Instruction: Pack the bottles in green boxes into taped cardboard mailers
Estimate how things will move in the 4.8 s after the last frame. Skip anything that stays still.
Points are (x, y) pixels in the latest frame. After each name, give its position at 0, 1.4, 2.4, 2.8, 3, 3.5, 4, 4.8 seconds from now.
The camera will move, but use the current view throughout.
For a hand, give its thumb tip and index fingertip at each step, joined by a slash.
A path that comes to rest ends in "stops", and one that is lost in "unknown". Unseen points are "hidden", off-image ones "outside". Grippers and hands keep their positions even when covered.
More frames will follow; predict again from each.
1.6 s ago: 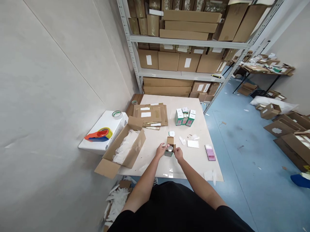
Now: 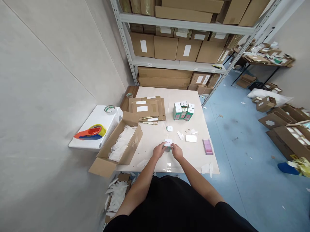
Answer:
small green and white box: (168, 145) (155, 133) stops
orange and blue tape dispenser: (91, 133) (91, 133) (91, 133) (92, 132) (95, 128) (146, 126) (187, 147) (203, 161)
left hand: (166, 147)/(166, 142) (154, 138)/(153, 130) (81, 153)/(78, 148) (70, 162)/(68, 157) (76, 156)/(73, 151) (116, 137)/(113, 131) (158, 137)/(155, 132) (174, 137)/(171, 131)
right hand: (172, 147)/(170, 146) (158, 140)/(157, 132) (96, 144)/(89, 137) (97, 137)/(95, 135) (102, 134)/(99, 132) (149, 133)/(148, 131) (186, 152)/(186, 149) (198, 150)/(197, 146)

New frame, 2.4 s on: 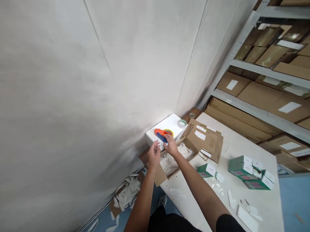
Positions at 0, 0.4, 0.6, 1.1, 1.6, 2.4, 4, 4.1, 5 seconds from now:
orange and blue tape dispenser: (164, 135) (166, 132) (174, 133) (220, 165) (249, 230) outside hidden hidden hidden
brown cardboard mailer box: (203, 137) (203, 137) (203, 137) (203, 137) (203, 137) (203, 137) (202, 134) (201, 135) (221, 131)
left hand: (159, 146)/(158, 140) (151, 148)/(150, 142) (157, 147)/(156, 141) (190, 155)/(190, 148) (229, 189)/(225, 178) (253, 209)/(250, 197) (194, 135)/(193, 131) unknown
right hand: (164, 143)/(163, 135) (166, 138)/(166, 135) (174, 140)/(173, 137) (216, 173)/(216, 170) outside/(241, 229) outside (203, 144)/(203, 140) (202, 145)/(202, 140) (226, 139)/(228, 140)

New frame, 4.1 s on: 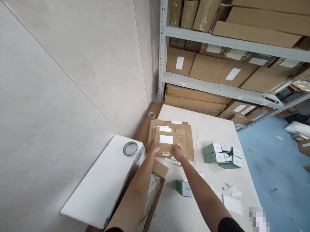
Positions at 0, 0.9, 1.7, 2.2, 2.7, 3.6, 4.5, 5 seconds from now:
brown cardboard mailer box: (170, 139) (186, 133) (219, 211) outside outside outside outside outside
right hand: (174, 153)/(173, 146) (194, 142)/(197, 137) (255, 226)/(250, 216) outside/(229, 227) outside/(233, 231) outside outside/(230, 227) outside/(224, 230)

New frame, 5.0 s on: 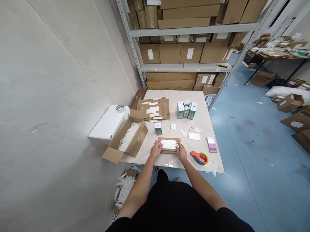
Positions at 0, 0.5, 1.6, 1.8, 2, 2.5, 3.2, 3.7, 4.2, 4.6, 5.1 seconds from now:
orange and blue tape dispenser: (199, 158) (199, 158) (213, 148) (215, 144) (208, 139) (198, 140) (188, 149) (189, 149) (188, 149) (184, 148) (185, 147)
brown cardboard mailer box: (169, 145) (168, 145) (168, 143) (168, 144) (173, 144) (177, 149) (179, 152) (181, 154) (181, 153) stops
left hand: (162, 144)/(161, 140) (161, 140)/(156, 139) (161, 138)/(158, 138) (163, 138)/(160, 137) (168, 139)/(165, 137) (171, 141)/(168, 139) (173, 144)/(171, 139) (177, 152)/(179, 141) (182, 148)/(182, 145) (169, 136)/(168, 136) (168, 141)/(167, 142)
right hand: (177, 146)/(178, 142) (185, 145)/(187, 137) (209, 153)/(208, 150) (212, 150)/(211, 146) (206, 145)/(206, 142) (196, 144)/(198, 145) (186, 154)/(187, 152) (187, 154)/(187, 152) (186, 154)/(186, 151) (184, 151)/(184, 147) (185, 148)/(185, 145)

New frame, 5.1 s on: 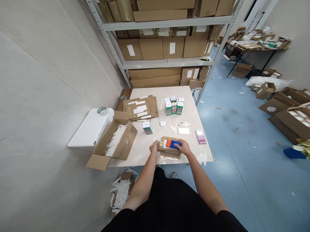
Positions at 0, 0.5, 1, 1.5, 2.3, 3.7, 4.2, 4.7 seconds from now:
orange and blue tape dispenser: (173, 144) (172, 143) (172, 142) (170, 143) (183, 144) (196, 148) (192, 148) (192, 148)
left hand: (158, 140)/(157, 141) (159, 141)/(160, 143) (162, 143)/(158, 141) (164, 152)/(165, 138) (165, 151)/(163, 138) (165, 151)/(163, 137) (166, 151)/(162, 136) (170, 143)/(161, 138)
right hand: (175, 144)/(175, 141) (173, 143)/(174, 140) (173, 142)/(174, 140) (171, 143)/(173, 141) (182, 144)/(186, 144) (188, 147)/(190, 146) (186, 148)/(187, 145) (176, 143)/(181, 145)

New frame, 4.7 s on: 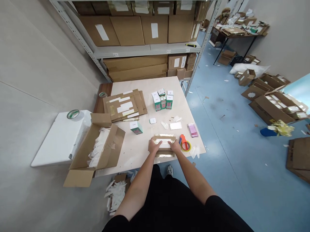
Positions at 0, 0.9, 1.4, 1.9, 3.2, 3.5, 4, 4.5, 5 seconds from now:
brown cardboard mailer box: (164, 145) (160, 135) (163, 141) (163, 138) (157, 142) (139, 152) (114, 172) (115, 166) (116, 166)
left hand: (162, 142)/(153, 137) (150, 138)/(146, 135) (156, 144)/(149, 136) (154, 147)/(148, 136) (153, 154)/(152, 155) (141, 164)/(140, 167) (121, 183)/(121, 186) (120, 177)/(121, 179) (121, 176)/(121, 178)
right hand: (169, 141)/(174, 142) (173, 137)/(173, 138) (170, 143)/(174, 137) (175, 140)/(178, 137) (170, 142)/(174, 134) (154, 141)/(157, 131) (111, 152)/(107, 144) (105, 149)/(99, 146) (107, 145)/(107, 146)

